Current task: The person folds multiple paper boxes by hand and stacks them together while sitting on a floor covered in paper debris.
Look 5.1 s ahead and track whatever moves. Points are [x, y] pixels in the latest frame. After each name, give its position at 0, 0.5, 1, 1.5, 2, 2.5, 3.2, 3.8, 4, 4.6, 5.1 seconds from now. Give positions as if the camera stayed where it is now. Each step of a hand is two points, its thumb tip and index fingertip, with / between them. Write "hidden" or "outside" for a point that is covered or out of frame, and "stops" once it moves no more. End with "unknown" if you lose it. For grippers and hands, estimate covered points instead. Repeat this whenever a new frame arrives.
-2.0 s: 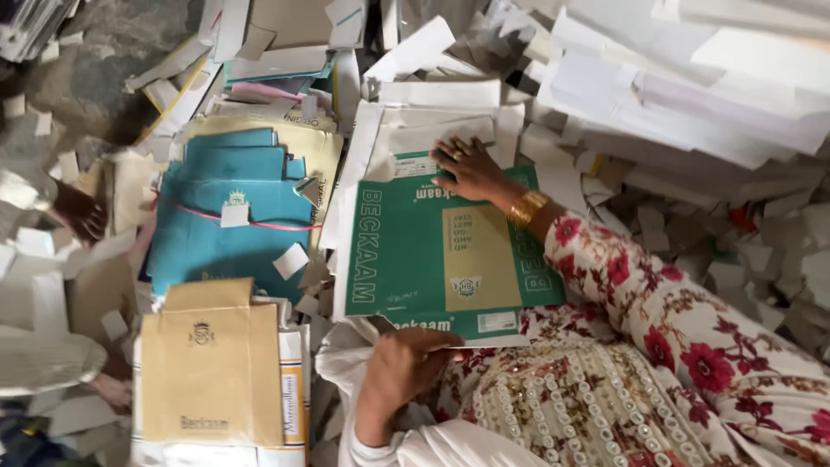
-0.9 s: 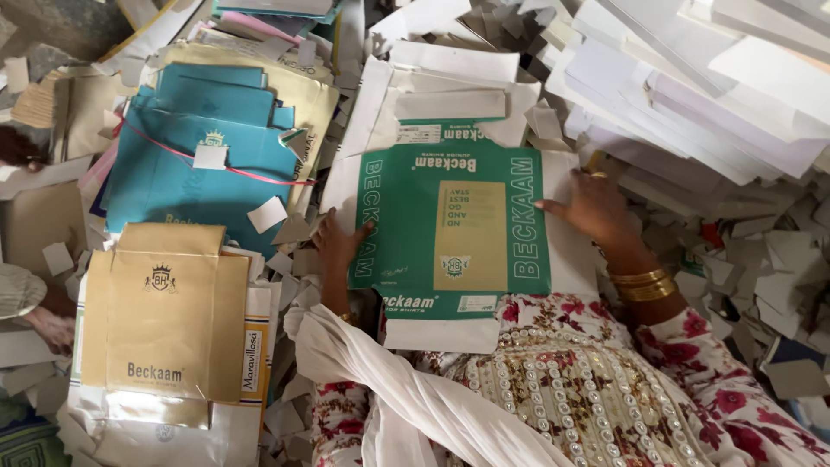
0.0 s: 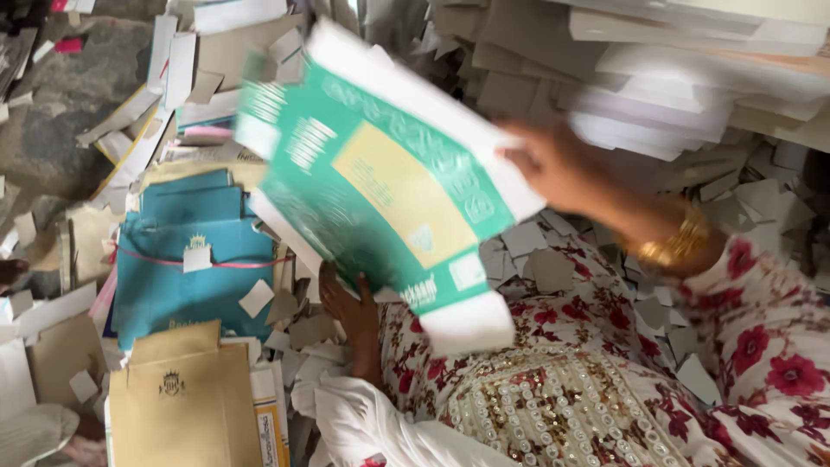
white and green Maravillosa flattened box: [350, 185] [368, 204] [360, 204] [350, 221] [344, 219] [347, 223] [356, 220] [366, 226] [394, 204] [404, 199] [405, 200]
left hand: [361, 276]/[330, 265] [400, 282]/[378, 263] [399, 281]/[380, 267] [365, 294]/[360, 283] [407, 296]/[382, 254] [426, 322]/[413, 301] [435, 294]/[398, 251] [465, 286]/[425, 251] [483, 282]/[459, 245] [335, 277]/[330, 268] [352, 281]/[361, 249]
right hand: [507, 149]/[498, 119] [553, 81]/[555, 55] [548, 93]/[554, 79] [450, 268]/[412, 243] [447, 253]/[417, 239] [478, 235]/[433, 232] [453, 279]/[442, 255] [456, 220]/[465, 192] [415, 234]/[410, 203] [414, 248]/[412, 215] [416, 248]/[414, 215]

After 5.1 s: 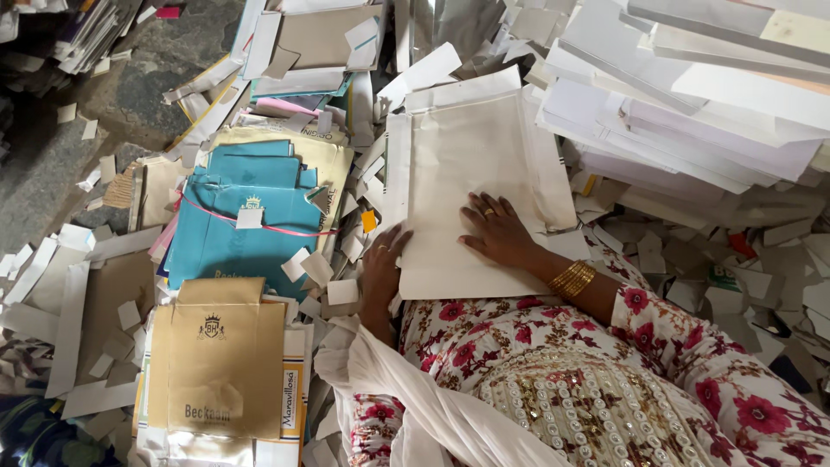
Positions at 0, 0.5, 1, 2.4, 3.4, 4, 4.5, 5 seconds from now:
white and green Maravillosa flattened box: [473, 184] [472, 181] [468, 186] [437, 139] [444, 165] [435, 171] [430, 176] [438, 186]
left hand: [392, 260]/[408, 230] [398, 249]/[382, 214] [401, 231]/[370, 221] [472, 253]/[447, 206] [463, 263]/[442, 229] [494, 266]/[471, 234] [486, 267]/[453, 235] [441, 240]/[435, 224]
right hand: [463, 240]/[466, 207] [463, 239]/[465, 209] [463, 242]/[464, 211] [483, 227]/[476, 237] [471, 242]/[470, 208] [497, 229]/[497, 199] [530, 230]/[538, 208] [482, 277]/[474, 239]

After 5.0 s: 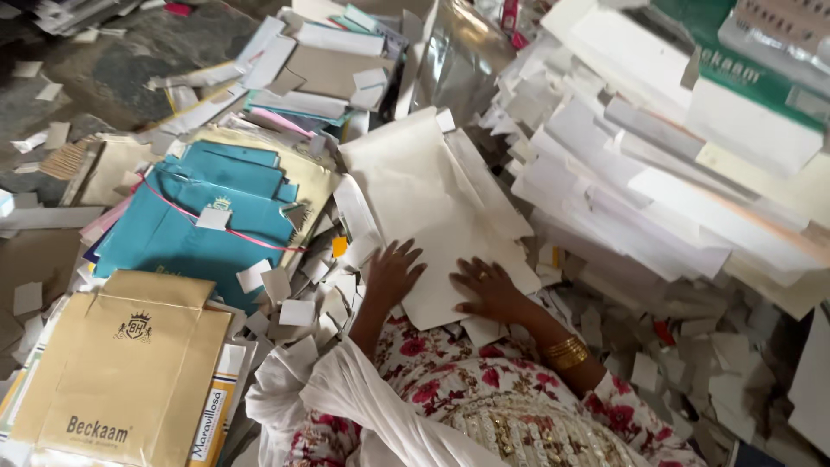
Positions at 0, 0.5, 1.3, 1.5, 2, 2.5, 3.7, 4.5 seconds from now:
white and green Maravillosa flattened box: [431, 214] [427, 199] [441, 212] [441, 209] [441, 212] [440, 205] [490, 253] [396, 229]
left hand: [424, 266]/[418, 250] [464, 307]/[447, 266] [459, 315]/[459, 282] [459, 311]/[459, 278] [463, 311]/[461, 280] [463, 312]/[459, 279] [395, 314]/[401, 272] [356, 287]/[342, 297]
right hand: [457, 308]/[454, 272] [459, 277]/[458, 258] [514, 253]/[521, 236] [513, 254]/[525, 236] [525, 248]/[525, 242] [519, 250]/[536, 238] [587, 270]/[587, 261] [561, 213]/[563, 186]

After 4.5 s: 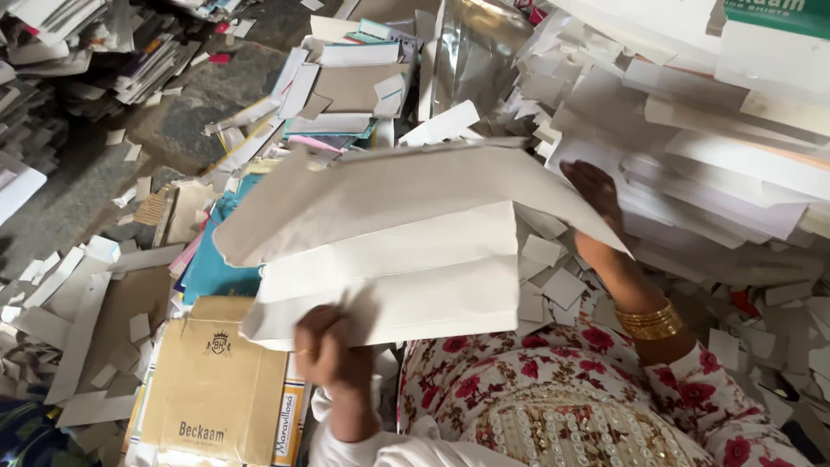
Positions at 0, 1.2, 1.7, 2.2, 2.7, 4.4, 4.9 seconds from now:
white and green Maravillosa flattened box: [402, 240] [446, 227] [435, 216] [431, 165] [471, 196] [398, 193] [447, 229]
left hand: [367, 302]/[355, 313] [357, 278]/[329, 269] [296, 272]/[285, 269] [458, 310]/[465, 290] [464, 269]/[458, 257] [422, 211]/[414, 202] [507, 226]/[518, 216]
right hand: [574, 197]/[570, 170] [475, 288]/[470, 250] [482, 289]/[475, 290] [469, 238]/[452, 228] [464, 296]/[455, 266] [517, 307]/[492, 270] [524, 245]/[512, 250]

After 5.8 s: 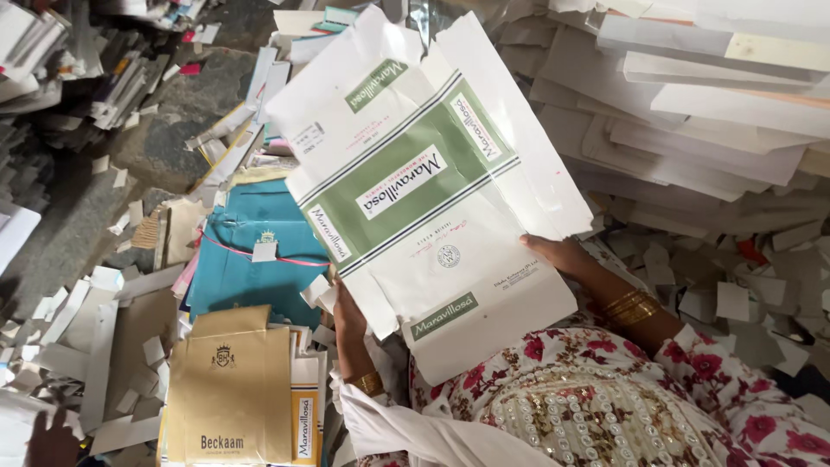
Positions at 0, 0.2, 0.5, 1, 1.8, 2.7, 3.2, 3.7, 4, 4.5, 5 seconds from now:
white and green Maravillosa flattened box: [425, 208] [429, 204] [448, 221] [447, 235] [679, 21] hidden hidden hidden hidden hidden hidden
stack of yellow and white flattened boxes: [305, 418] [305, 418] [305, 418] [305, 418] [305, 418] [305, 418] [174, 449] [183, 446] [216, 426] [148, 393] [301, 309]
left hand: [331, 270]/[338, 268] [338, 272]/[337, 264] [363, 287]/[331, 269] [372, 290]/[346, 270] [362, 279]/[358, 248] [344, 300]/[322, 300] [334, 349]/[307, 352] [287, 356]/[267, 346] [286, 367]/[273, 354] [192, 371]/[187, 344] [426, 283]/[435, 254]
right hand: [527, 242]/[529, 246] [527, 251]/[520, 240] [534, 247]/[538, 243] [533, 236]/[548, 248] outside [658, 159]/[658, 152] [480, 236]/[491, 234] [487, 250]/[497, 248] [492, 245]/[500, 240] [492, 242]/[500, 239] [492, 245]/[494, 241]

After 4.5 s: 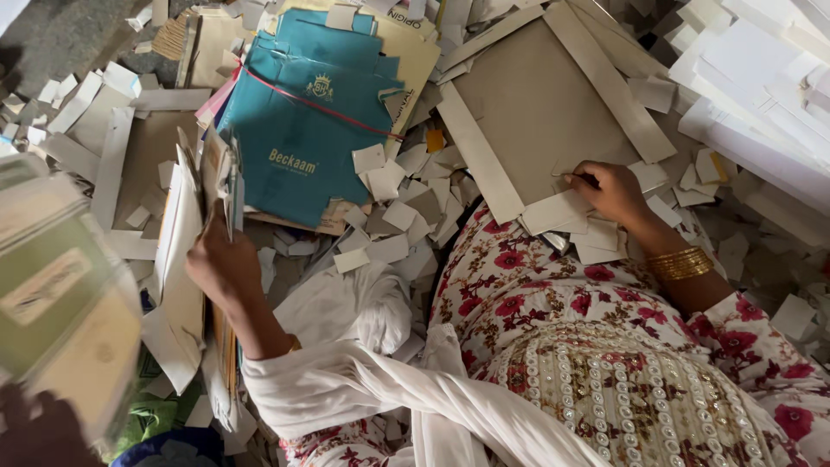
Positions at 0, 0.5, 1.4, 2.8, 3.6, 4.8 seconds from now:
stack of yellow and white flattened boxes: [223, 266] [373, 204] [414, 184] [412, 194] [381, 221] [400, 206]
yellow and white Maravillosa flattened box: hidden [393, 182] [405, 170] [413, 171] [389, 174] [490, 115]
left hand: [225, 232]/[222, 204] [483, 207]/[502, 178] [418, 277]/[421, 238] [479, 220]/[453, 190] [490, 238]/[495, 224] [434, 199]/[399, 190]
right hand: [567, 181]/[575, 180] [564, 185]/[566, 181] [571, 183]/[579, 181] [569, 191]/[577, 189] [500, 153]/[486, 146] [599, 98]/[607, 66]

